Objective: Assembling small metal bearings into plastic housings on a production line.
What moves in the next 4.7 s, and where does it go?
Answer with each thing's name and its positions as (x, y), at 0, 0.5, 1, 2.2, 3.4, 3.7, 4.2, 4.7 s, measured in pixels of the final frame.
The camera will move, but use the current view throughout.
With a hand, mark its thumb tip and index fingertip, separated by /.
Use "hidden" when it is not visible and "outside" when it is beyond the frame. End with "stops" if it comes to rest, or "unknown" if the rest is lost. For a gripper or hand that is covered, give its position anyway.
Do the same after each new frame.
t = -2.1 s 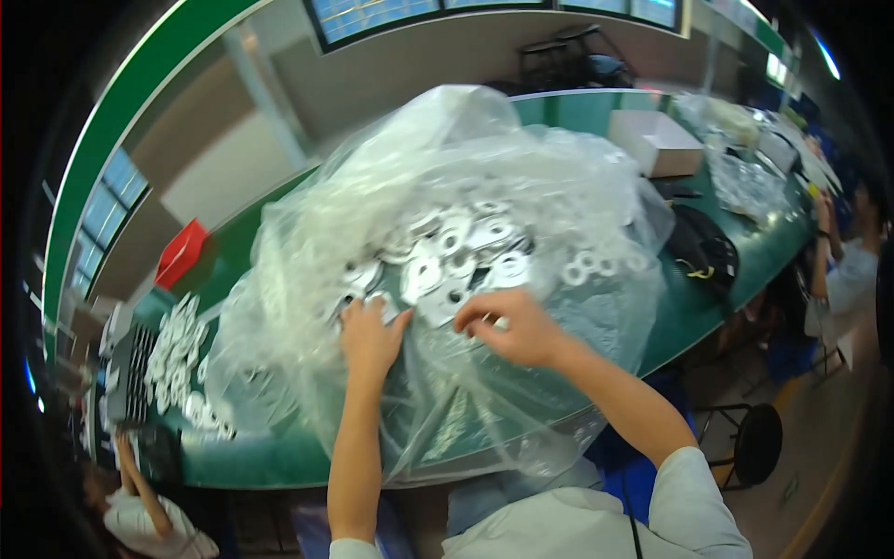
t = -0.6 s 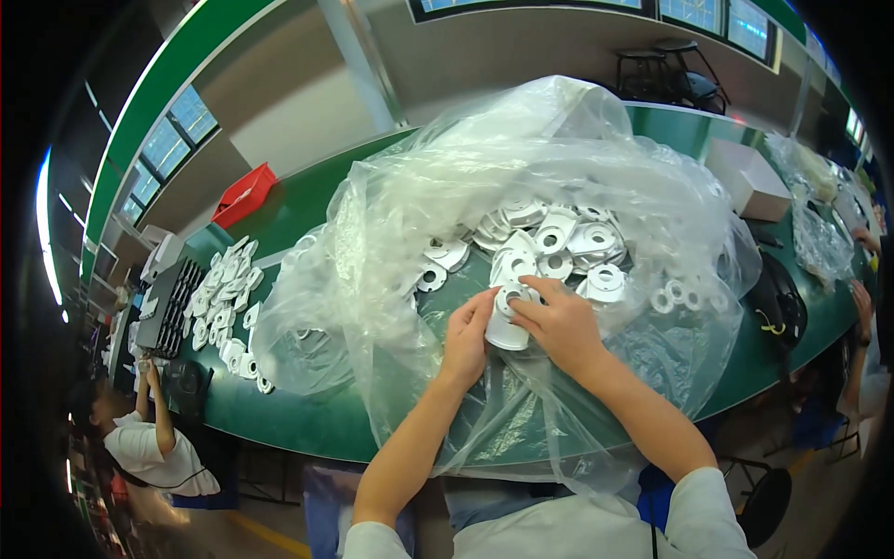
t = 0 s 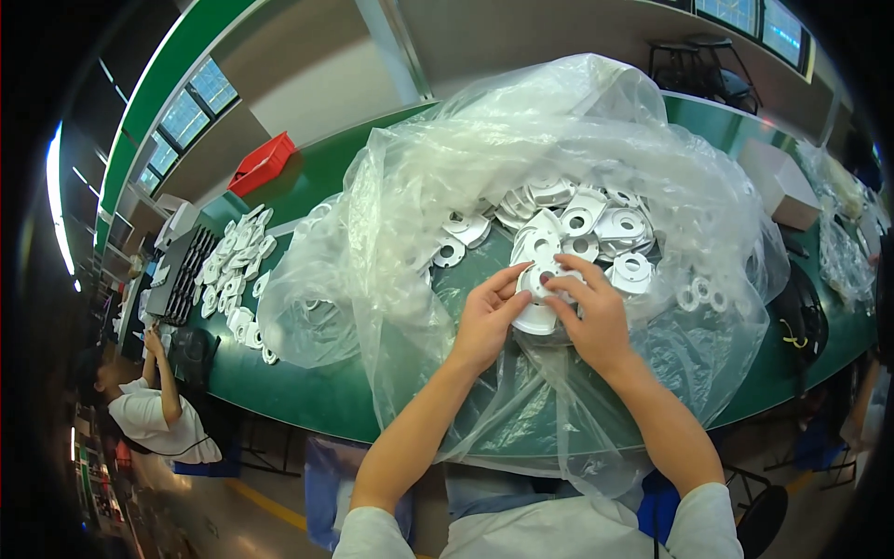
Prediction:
white plastic housing: (535, 305) (536, 302) (534, 306) (537, 307) (539, 351) (537, 351) (537, 346) (530, 334)
small round metal bearing: (556, 282) (620, 433) (620, 433) (537, 285) (532, 338) (531, 337) (530, 332) (522, 320)
left hand: (527, 293)/(532, 265) (518, 287)/(524, 269) (515, 289)/(523, 272) (526, 285)/(529, 267) (548, 307)/(556, 313) (539, 293)/(553, 316) (500, 311)/(498, 324) (311, 292)/(305, 282)
right hand: (551, 300)/(552, 285) (575, 264)/(573, 264) (618, 365)/(620, 355) (548, 292)/(534, 288) (537, 328)/(525, 334) (538, 327)/(527, 335) (540, 322)/(528, 330) (532, 311)/(528, 323)

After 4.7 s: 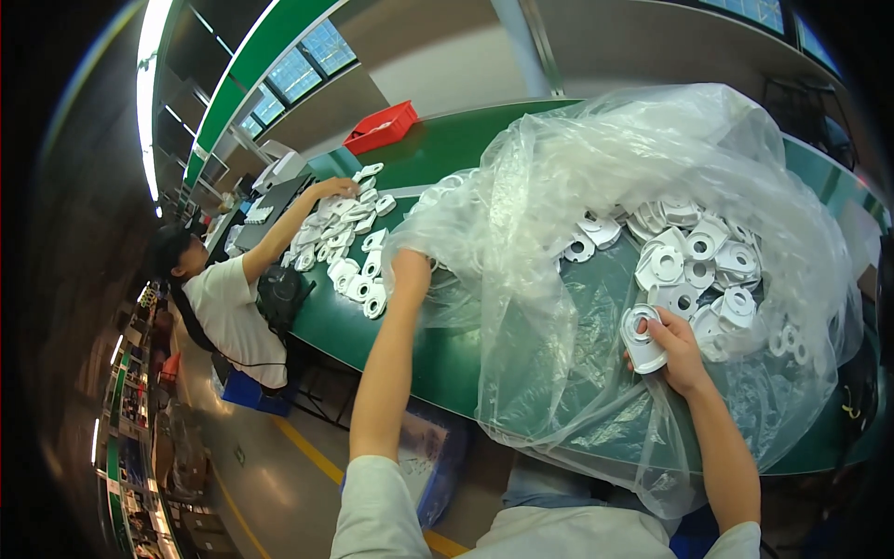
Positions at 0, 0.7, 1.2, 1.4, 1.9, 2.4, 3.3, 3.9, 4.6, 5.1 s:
white plastic housing: (643, 341) (625, 332) (626, 326) (625, 326) (625, 328) (636, 327) (635, 334) (634, 343) (631, 346) (627, 356)
small round metal bearing: (641, 326) (639, 318) (653, 308) (653, 309) (653, 310) (656, 308) (646, 318) hidden hidden (643, 341)
thin white plastic ring: hidden (546, 260) (637, 298) (635, 302) (637, 305) (645, 307) (640, 315) (641, 321) (636, 325) (637, 330)
left hand: (429, 256)/(425, 246) (528, 271)/(531, 260) (619, 316)/(635, 305) (617, 325)/(639, 313) (616, 336)/(639, 326) (626, 339)/(644, 328) (623, 311)/(628, 307) (628, 325)/(640, 310) (627, 332)/(636, 316) (627, 329)/(633, 320)
right hand: (650, 320)/(642, 330) (642, 314)/(629, 318) (658, 299)/(630, 309) (658, 298)/(631, 309) (654, 302)/(631, 310) (653, 311)/(637, 307) (644, 327)/(631, 314) (641, 324)/(634, 333) (642, 329)/(628, 334) (644, 326)/(630, 349)

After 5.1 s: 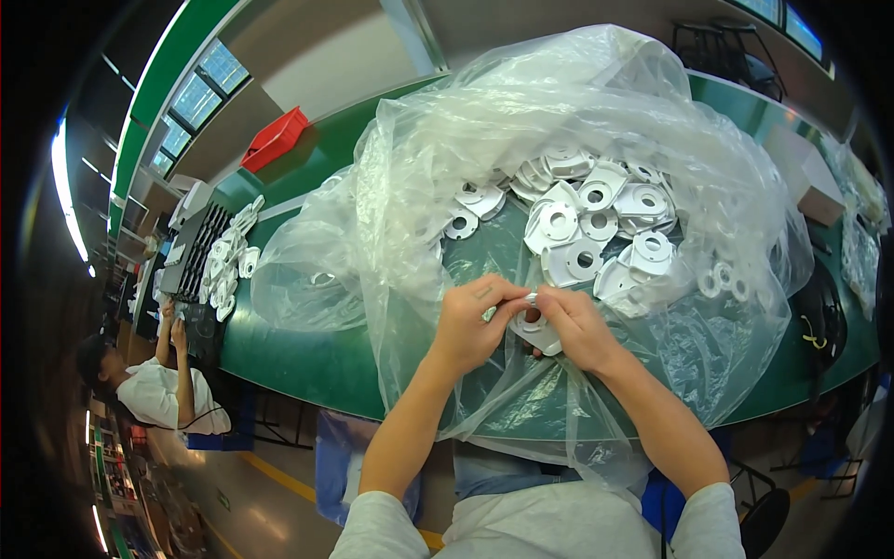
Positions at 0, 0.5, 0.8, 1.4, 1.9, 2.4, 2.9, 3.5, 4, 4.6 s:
white plastic housing: (536, 327) (535, 319) (537, 320) (533, 336) (541, 297) (530, 299) (256, 322) hidden hidden hidden
small round metal bearing: (532, 316) (531, 308) (532, 302) (534, 290) (536, 280) (520, 292) hidden hidden hidden hidden
thin white plastic ring: (532, 300) (531, 297) (537, 314) (537, 292) (536, 277) (519, 289) hidden hidden hidden hidden
white plastic housing: (574, 261) (574, 261) (574, 261) (574, 261) (574, 261) (574, 261) (574, 261) (563, 259) (493, 242) (525, 260)
left hand: (520, 302)/(524, 292) (520, 298)/(524, 289) (518, 312)/(522, 300) (519, 328)/(523, 318) (531, 308)/(535, 276) (490, 312)/(492, 292) (255, 340)/(237, 333) (550, 272)/(544, 239) (501, 254)/(504, 242) (542, 283)/(533, 231)
right hand: (539, 295)/(531, 322) (540, 298)/(535, 308) (543, 323)/(540, 303) (539, 333)/(535, 315) (548, 299)/(533, 278) (543, 309)/(526, 283) (530, 318)/(515, 315) (664, 324)/(647, 322) (760, 241)/(761, 236) (766, 224)/(759, 228)

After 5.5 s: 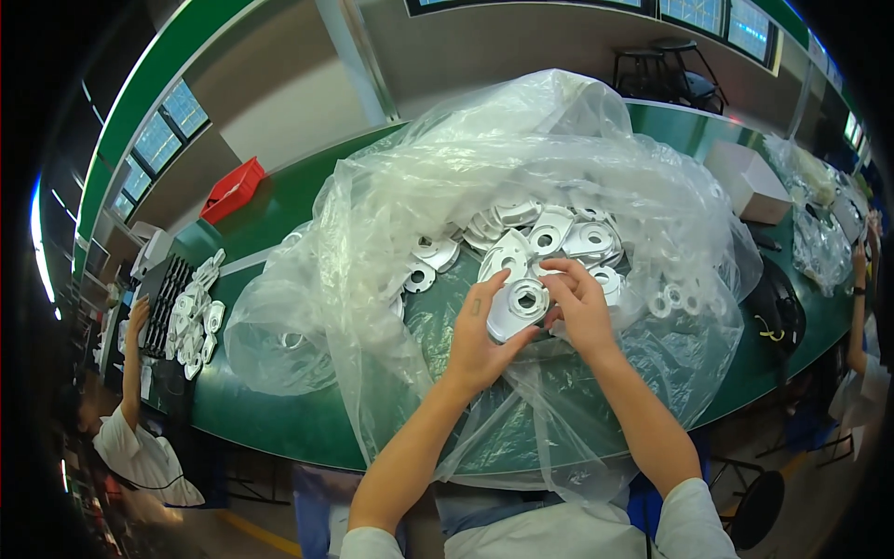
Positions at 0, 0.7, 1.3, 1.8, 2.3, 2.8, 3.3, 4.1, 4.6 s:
white plastic housing: (515, 310) (504, 319) (492, 345) (496, 344) (489, 347) (488, 354) (490, 355) (492, 353) (503, 333)
small round metal bearing: (527, 299) (511, 304) (490, 330) (494, 329) (485, 332) (480, 339) (482, 341) (485, 339) (500, 319)
thin white plastic ring: hidden hidden hidden (275, 340) (419, 292) (474, 329) (481, 338) (485, 337) (500, 316)
left hand: (533, 332)/(508, 272) (366, 356)/(359, 344) (284, 340)/(279, 340) (268, 343)/(269, 341) (411, 279)/(423, 264) (473, 312)/(471, 306) (485, 324)/(481, 316) (461, 308)/(464, 303) (477, 319)/(480, 313)
right hand: (546, 280)/(540, 266) (525, 312)/(505, 313) (510, 325)/(490, 330) (512, 325)/(493, 332) (495, 359)/(478, 329) (500, 365)/(476, 337) (502, 366)/(476, 337) (492, 355)/(480, 334) (501, 337)/(494, 313)

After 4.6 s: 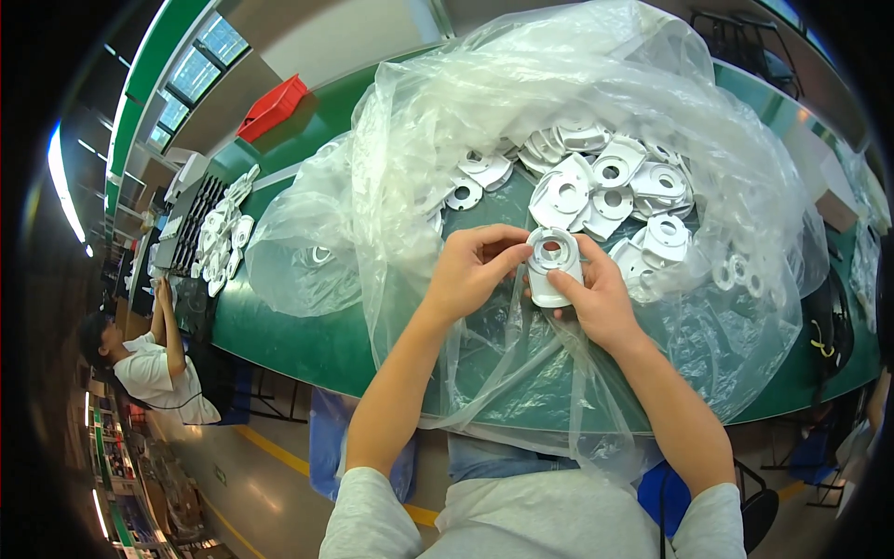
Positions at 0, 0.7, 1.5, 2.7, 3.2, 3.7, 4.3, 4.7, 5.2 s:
white plastic housing: (553, 268) (553, 272) (548, 294) (552, 271) (553, 272) (536, 261) hidden hidden hidden
small round metal bearing: (552, 252) (549, 257) (543, 281) (550, 254) (549, 257) (524, 255) hidden hidden hidden
thin white plastic ring: (552, 249) (549, 254) (544, 267) (550, 252) (549, 254) (524, 250) hidden hidden hidden
left hand: (526, 248)/(530, 242) (528, 248)/(532, 249) (528, 272)/(538, 256) (549, 283)/(557, 250) (551, 286)/(556, 254) (515, 259)/(515, 237) (235, 303)/(229, 308) (544, 239)/(538, 196) (530, 224)/(532, 194)
right hand: (551, 272)/(546, 245) (550, 271)/(541, 250) (552, 267)/(540, 284) (556, 279)/(544, 251) (556, 281)/(545, 260) (542, 284)/(536, 259) (537, 286)/(527, 279) (718, 256)/(701, 245) (766, 267)/(771, 253)

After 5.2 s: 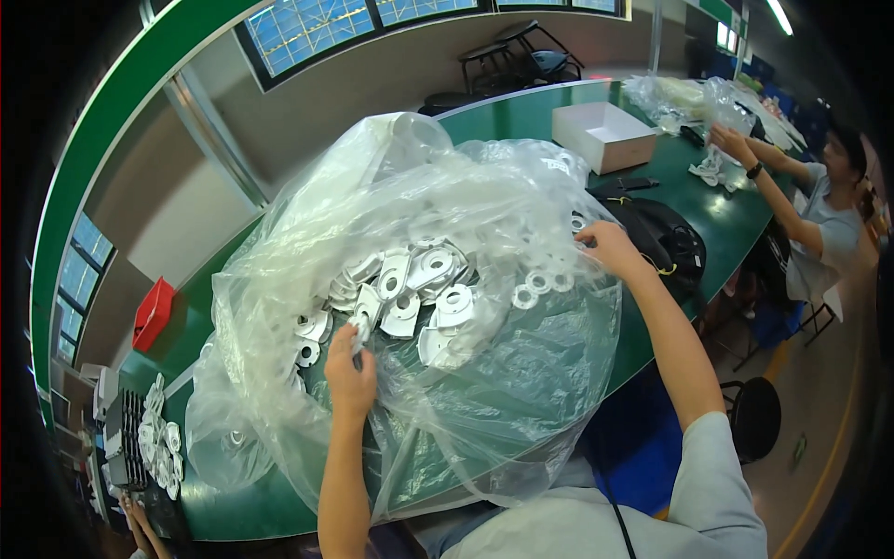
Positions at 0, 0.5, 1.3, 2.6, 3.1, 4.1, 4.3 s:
white plastic housing: (360, 327) (327, 363) (378, 375) (372, 414) (371, 414) (370, 393) (372, 388)
small round metal bearing: (577, 222) (564, 202) (378, 356) (375, 398) (371, 399) (368, 379) (370, 375)
thin white plastic ring: hidden hidden hidden hidden (246, 429) (313, 369) (335, 360)
left hand: (363, 350)/(354, 328) (320, 354)/(318, 352) (369, 369)/(367, 353) (360, 369)/(383, 373) (249, 430)/(243, 423) (293, 366)/(294, 361) (320, 365)/(321, 360)
right hand: (582, 252)/(580, 239) (567, 198)/(574, 195) (378, 349)/(379, 338) (366, 393)/(367, 407) (367, 395)/(368, 405) (370, 367)/(361, 383) (379, 352)/(360, 377)

